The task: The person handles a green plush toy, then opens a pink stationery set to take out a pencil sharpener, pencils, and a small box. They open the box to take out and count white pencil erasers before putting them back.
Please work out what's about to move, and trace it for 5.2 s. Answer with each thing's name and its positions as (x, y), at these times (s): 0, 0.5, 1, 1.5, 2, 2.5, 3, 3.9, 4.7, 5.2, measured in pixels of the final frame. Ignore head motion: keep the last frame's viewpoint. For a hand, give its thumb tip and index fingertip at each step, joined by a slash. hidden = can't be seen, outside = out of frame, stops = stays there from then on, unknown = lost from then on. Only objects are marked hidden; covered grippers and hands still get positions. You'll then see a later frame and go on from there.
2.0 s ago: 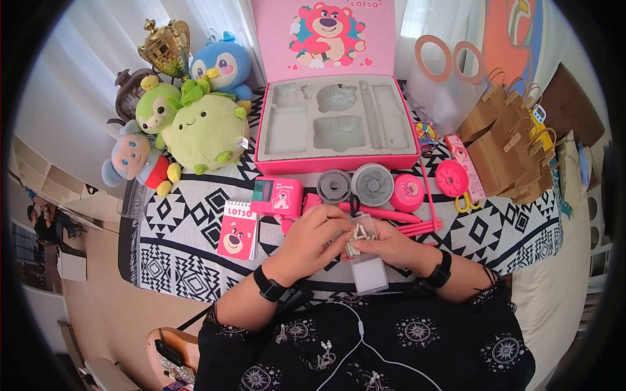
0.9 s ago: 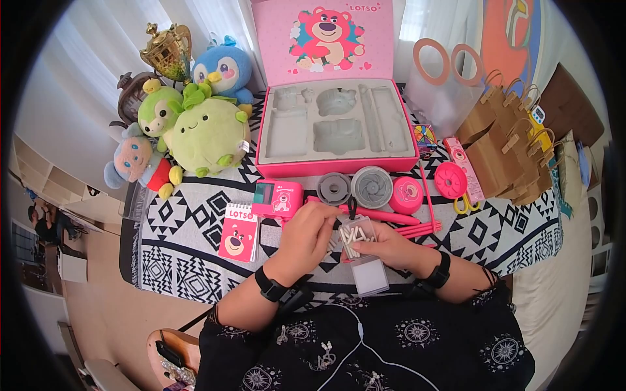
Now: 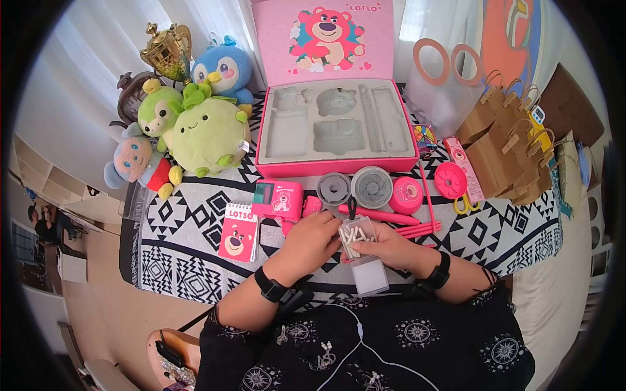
left hand: (335, 242)/(339, 229) (335, 247)/(338, 234) (336, 235)/(339, 224) (336, 226)/(343, 217) (331, 222)/(332, 215) (341, 234)/(343, 227) (341, 234)/(342, 227) (347, 239)/(351, 222) stops

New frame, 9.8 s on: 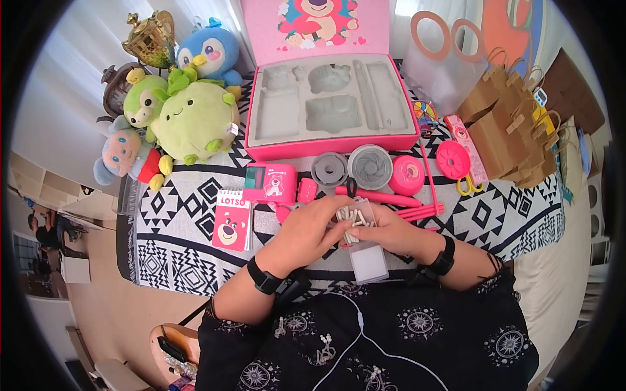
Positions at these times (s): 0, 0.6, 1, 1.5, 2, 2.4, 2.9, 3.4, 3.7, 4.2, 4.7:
clear plastic hinged box: (364, 242) (364, 244) (364, 243) (364, 244) (365, 241) (365, 239) (366, 216) (349, 219) (351, 213) (376, 190) (399, 183)
bunch of small white erasers: (352, 220) (352, 220) (353, 220) (354, 222) (354, 221) (353, 220) (363, 198) (336, 220) (335, 216) (331, 209) (337, 211)
left hand: (345, 224)/(348, 200) (345, 224)/(348, 200) (345, 225)/(347, 201) (336, 211)/(337, 206) (324, 201)/(323, 198) (334, 208)/(335, 200) (322, 187)/(351, 195) (321, 189)/(351, 193) (318, 186)/(348, 188) (310, 180)/(343, 186) (292, 176)/(334, 173)

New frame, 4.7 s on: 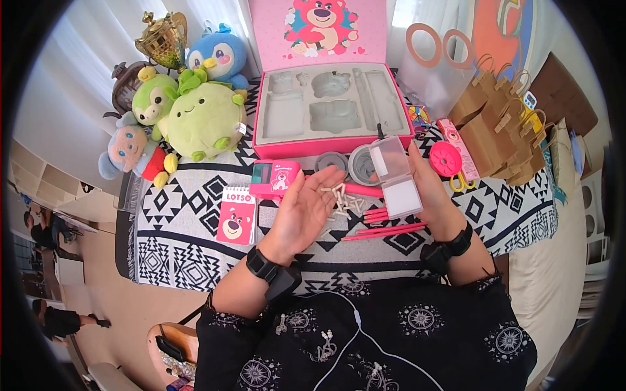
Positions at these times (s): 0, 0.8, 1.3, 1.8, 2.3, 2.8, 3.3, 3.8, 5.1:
clear plastic hinged box: (396, 178) (444, 154) (450, 147) (450, 166) stops
gray round mini vacuum body with fan: (365, 165) (365, 165) (365, 165) (365, 165) (368, 164) (356, 185) (357, 188) (378, 178) (375, 182)
left hand: (300, 169)/(337, 168) (289, 168)/(305, 194) (292, 170)/(305, 196) (285, 166)/(298, 189) (293, 171)/(308, 189) (332, 189)/(333, 174) (330, 188)/(336, 174) (349, 209)/(345, 179) (352, 207)/(340, 168)
right hand: (409, 143)/(376, 156) (446, 130)/(437, 133) (458, 133)/(467, 122) (380, 183)/(390, 145) (360, 183)/(376, 140) (354, 215)/(355, 158) (358, 224)/(356, 156) (404, 156)/(367, 157) (395, 156)/(355, 163)

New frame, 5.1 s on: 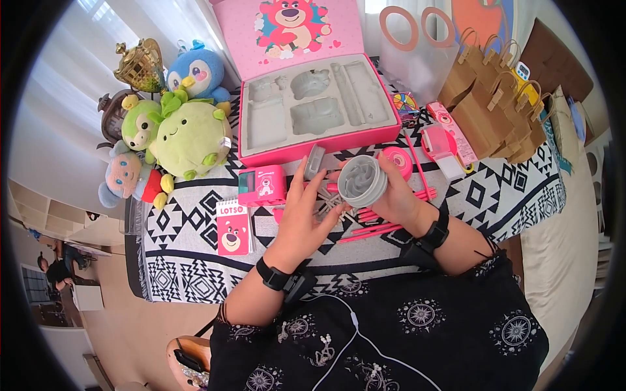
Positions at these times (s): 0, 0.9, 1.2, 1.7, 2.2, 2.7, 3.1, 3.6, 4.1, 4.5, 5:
gray round mini vacuum body with fan: (362, 181) (349, 211) (347, 217) (367, 212) (352, 271) (373, 243) (376, 257) (377, 212) (364, 172) (472, 76) (474, 78)
dark gray plastic disc: (314, 162) (335, 212) (333, 219) hidden hidden hidden hidden hidden (325, 186) (437, 83) (454, 81)
left hand: (342, 209)/(324, 170) (350, 237)/(343, 183) (349, 239)/(345, 182) (358, 227)/(357, 144) (139, 310)/(228, 55) (175, 203)/(294, 63) (221, 295)/(260, 81) (274, 387)/(174, 120) (373, 342)/(230, 48) (347, 106)/(324, 62) (402, 191)/(405, 161)
right hand: (380, 151)/(340, 164) (357, 201)/(330, 185) (351, 231)/(327, 188) (345, 244)/(347, 156) (332, 341)/(302, 202) (359, 306)/(330, 255) (370, 298)/(345, 270) (396, 300)/(350, 218) (337, 239)/(323, 127) (452, 83)/(440, 26) (522, 71)/(451, 24)

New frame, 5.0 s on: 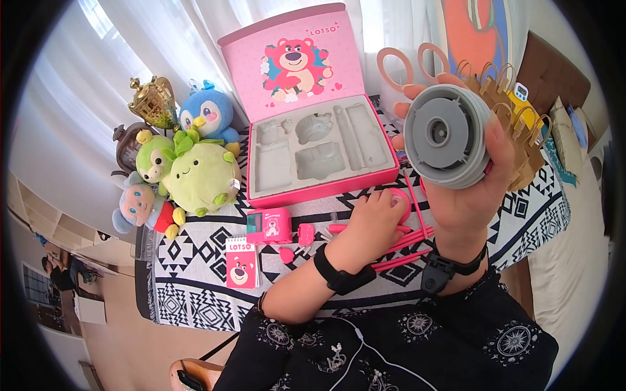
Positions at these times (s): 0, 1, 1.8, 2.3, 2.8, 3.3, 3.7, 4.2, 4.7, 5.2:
gray round mini vacuum body with fan: (450, 137) (442, 143) (414, 171) (402, 195) (380, 219) (367, 232) (380, 251) (395, 259) (392, 255) (391, 244)
dark gray plastic disc: (438, 132) (429, 141) (382, 172) hidden hidden hidden hidden hidden hidden hidden
pink dome lid with bear print: (396, 204) (391, 205) (346, 184) (358, 194) (338, 202) (331, 213) (343, 234) (354, 251) (354, 245) (356, 233)
left hand: (400, 231)/(402, 202) (398, 218)/(400, 192) (330, 220)/(322, 118) (353, 236)/(329, 124) (341, 254)/(316, 139) (306, 235)/(353, 151) (320, 244)/(385, 168) (352, 324)/(417, 220) (393, 317)/(416, 204) (417, 308)/(384, 179)
right hand: (502, 117)/(434, 75) (499, 121)/(421, 79) (395, 203)/(398, 105) (354, 247)/(382, 130) (338, 289)/(355, 161) (319, 282)/(333, 213) (350, 311)/(347, 239) (369, 301)/(363, 255) (392, 316)/(361, 244) (418, 297)/(364, 218)

